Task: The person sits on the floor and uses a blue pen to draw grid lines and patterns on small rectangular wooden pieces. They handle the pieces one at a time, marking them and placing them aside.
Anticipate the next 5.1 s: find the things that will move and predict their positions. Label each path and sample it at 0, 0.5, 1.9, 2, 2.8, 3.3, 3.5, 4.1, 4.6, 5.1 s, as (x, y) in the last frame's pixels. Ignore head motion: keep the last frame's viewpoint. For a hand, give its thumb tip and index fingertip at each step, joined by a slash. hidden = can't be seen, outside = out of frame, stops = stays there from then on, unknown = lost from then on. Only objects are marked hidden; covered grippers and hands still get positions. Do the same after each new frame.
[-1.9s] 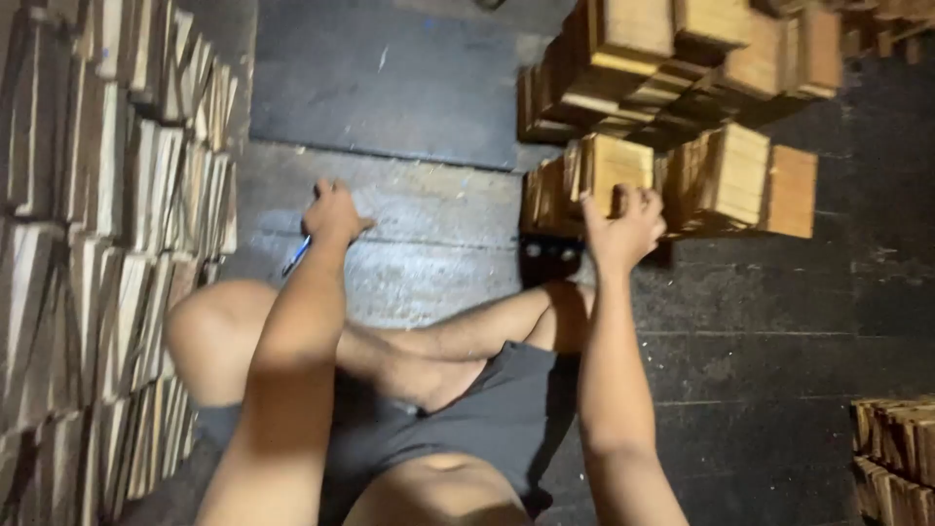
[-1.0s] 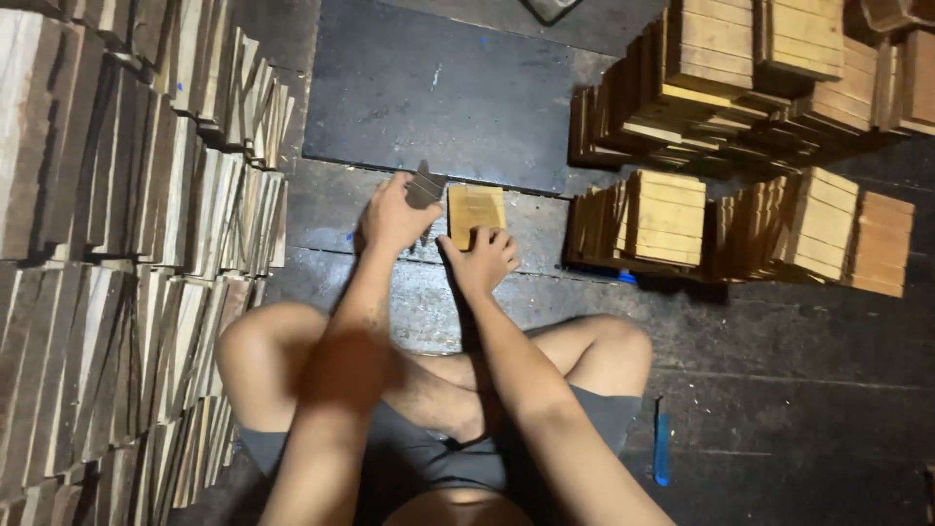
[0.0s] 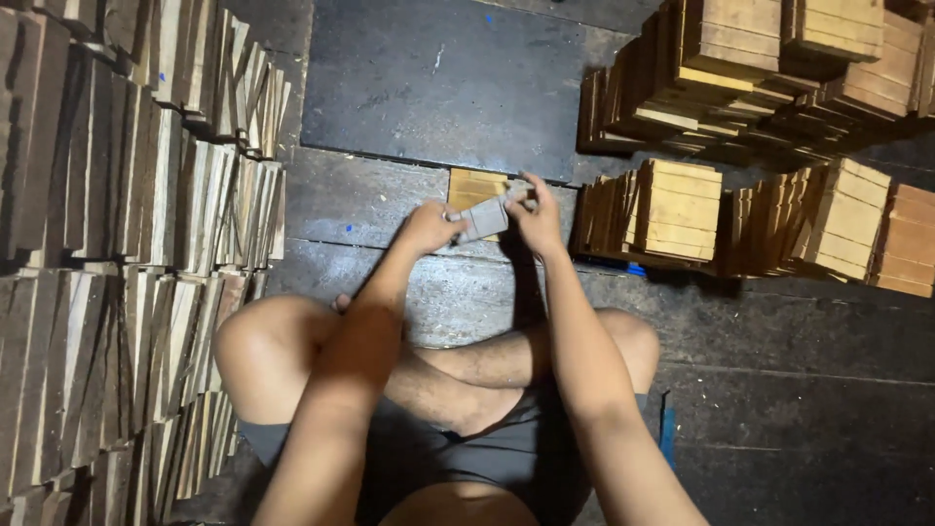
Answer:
blue pen: hidden hidden (506, 235) (531, 258) (522, 217) (517, 206) (518, 206) (532, 231) (515, 257) (518, 218)
left hand: (476, 225)/(464, 223) (470, 226)/(457, 235) (496, 206)/(480, 177) (489, 218)/(479, 188) (481, 211)/(479, 188) stops
right hand: (505, 206)/(520, 171) (478, 241)/(486, 213) (514, 261)/(507, 251) (541, 259)/(523, 248) (516, 210)/(517, 200) (505, 194)/(505, 190) (506, 194)/(505, 192) (516, 224)/(515, 222) (505, 254)/(505, 257) (507, 212)/(508, 216)

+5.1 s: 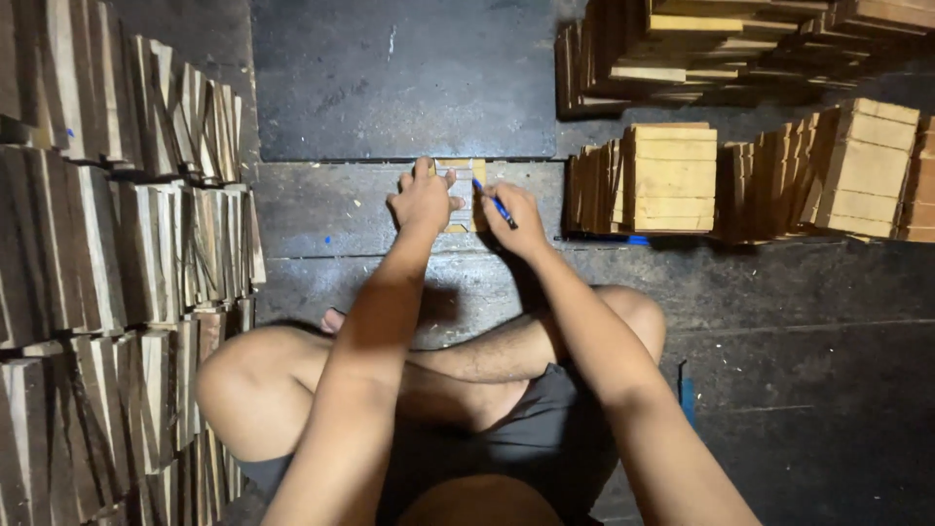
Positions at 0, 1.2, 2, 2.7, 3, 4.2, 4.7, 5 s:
blue pen: (497, 205) (477, 258) (479, 256) (477, 255) (484, 261) (527, 206) (434, 184) (426, 187)
left hand: (459, 201)/(454, 178) (456, 204)/(452, 177) (455, 204)/(452, 176) (455, 204)/(452, 178) (454, 203)/(451, 177) (465, 202)/(463, 192) (481, 214)/(473, 201) (482, 215)/(472, 200)
right hand: (483, 200)/(486, 204) (466, 249)/(465, 249) (470, 246)/(472, 249) (469, 246)/(474, 254) (474, 252)/(479, 259) (510, 202)/(523, 202) (426, 203)/(427, 191) (420, 196)/(420, 182)

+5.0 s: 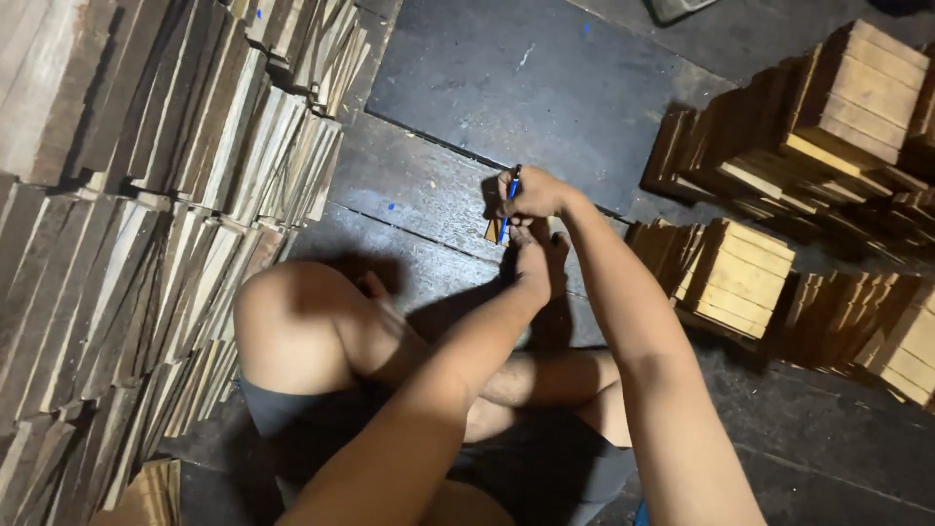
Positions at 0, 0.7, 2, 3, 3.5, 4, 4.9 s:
blue pen: (508, 203) (507, 188) (511, 172) (604, 252) (585, 217) (574, 202) (579, 183)
left hand: (540, 248)/(534, 231) (557, 260)/(562, 236) (552, 263)/(554, 244) (557, 263)/(558, 234) (541, 258)/(550, 230) (543, 249)/(548, 230) (542, 250)/(549, 232)
right hand: (500, 210)/(504, 197) (496, 200)/(500, 191) (504, 184)/(504, 175) (594, 248)/(606, 245) (578, 217)/(589, 214) (568, 199)/(577, 199) (573, 181)/(576, 180)

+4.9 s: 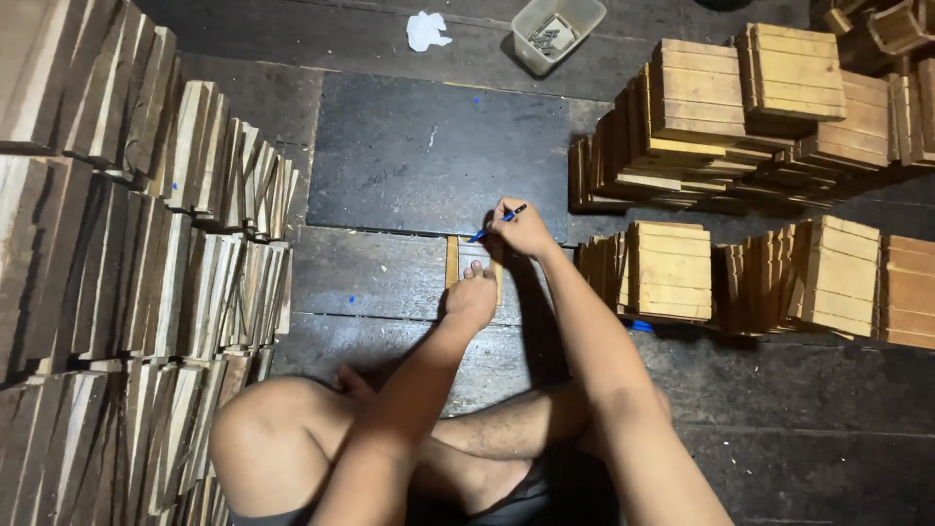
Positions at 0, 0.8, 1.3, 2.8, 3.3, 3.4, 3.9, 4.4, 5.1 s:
blue pen: (498, 224) (481, 226) (487, 216) (472, 202) (460, 214) (463, 212) (478, 209) (500, 237) (569, 300)
left hand: (483, 291)/(487, 273) (487, 290)/(487, 275) (487, 293)/(487, 274) (487, 292)/(486, 277) (491, 296)/(486, 277) (487, 292)/(486, 273) (486, 290)/(485, 273) (485, 296)/(488, 289) (481, 297)/(483, 293)
right hand: (492, 223)/(495, 221) (487, 237)/(476, 229) (477, 227)/(481, 222) (480, 221)/(472, 218) (473, 238)/(461, 229) (474, 234)/(461, 229) (468, 221)/(473, 217) (488, 236)/(492, 237) (561, 292)/(566, 291)

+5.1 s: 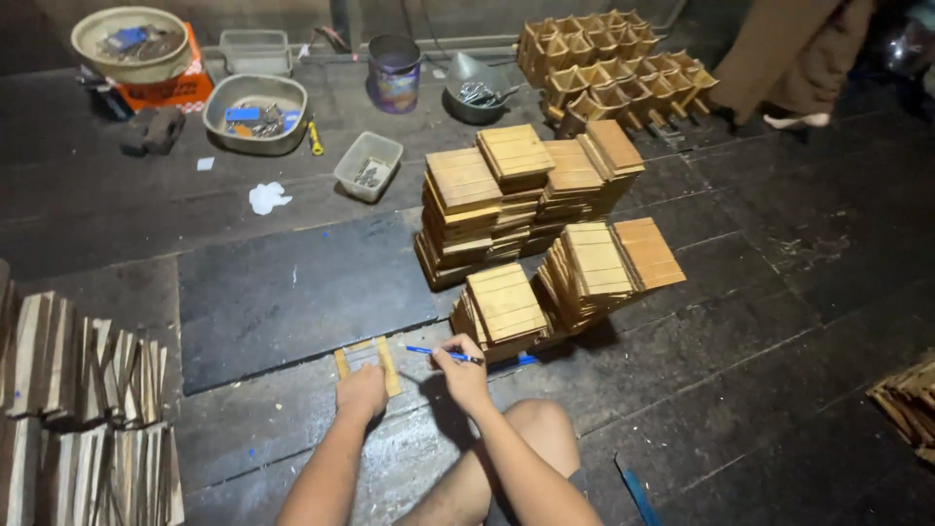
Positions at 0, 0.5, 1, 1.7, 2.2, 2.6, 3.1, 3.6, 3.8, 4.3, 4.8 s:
small yellow wooden piece: (367, 368) (367, 368) (367, 368) (367, 368) (367, 368) (367, 368) (367, 368) (381, 375) (378, 388) outside outside
flat grey tracing template: (364, 362) (364, 362) (364, 362) (364, 362) (364, 362) (367, 367) (310, 401) (308, 409) stops
blue pen: (444, 355) (445, 378) (440, 383) (403, 407) (397, 408) (444, 385) (443, 398) (514, 456) (500, 449) (491, 469) (488, 471)
left hand: (375, 388)/(379, 384) (362, 384)/(377, 379) (353, 384)/(374, 374) (366, 396)/(339, 363) (368, 392)/(342, 360) (383, 375)/(347, 357) (325, 409)/(305, 405) (401, 386)/(341, 367) (381, 385)/(362, 381) outside outside
right hand: (434, 351)/(439, 348) (435, 374)/(441, 376) (431, 380)/(436, 379) (394, 409)/(403, 406) (386, 407)/(395, 408) (434, 379)/(438, 379) (432, 393)/(431, 389) (501, 456)/(494, 456) (492, 452)/(482, 448) (477, 473)/(467, 467) (474, 474)/(465, 464)

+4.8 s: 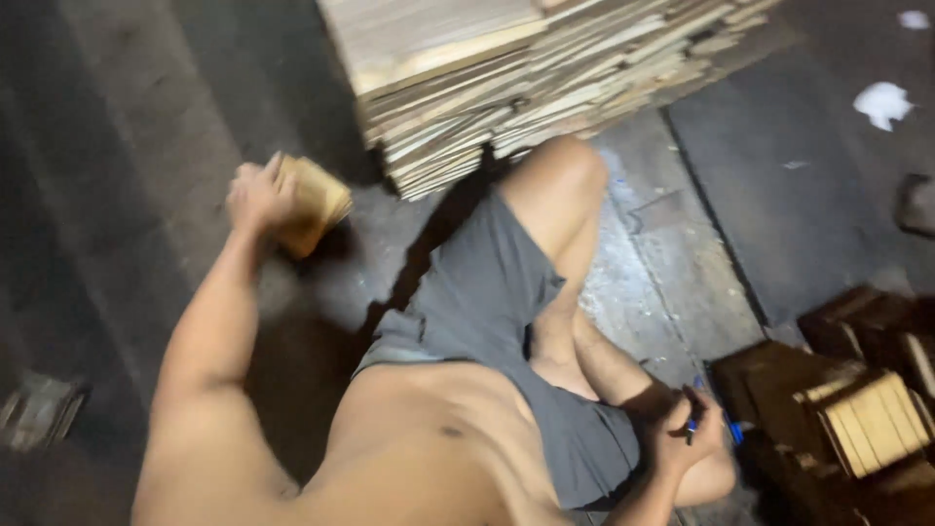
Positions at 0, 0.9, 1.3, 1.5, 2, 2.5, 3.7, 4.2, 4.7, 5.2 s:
small yellow wooden piece: (875, 424) (877, 432) (890, 433) (789, 364) (717, 278) stops
flat grey tracing template: (657, 213) (657, 213) (657, 213) (658, 218) (661, 229) (699, 256) (708, 279) stops
blue pen: (692, 413) (867, 454) (884, 466) (783, 407) (707, 295) (709, 319) (697, 301) (749, 337) (747, 319) (723, 309)
right hand: (688, 400)/(691, 389) (846, 409)/(883, 451) (842, 420)/(876, 457) (751, 370)/(784, 391) (682, 270)/(709, 299) (687, 299)/(714, 304) (684, 300)/(704, 294) (753, 321)/(748, 317) (748, 307)/(751, 314) (726, 300)/(727, 310)

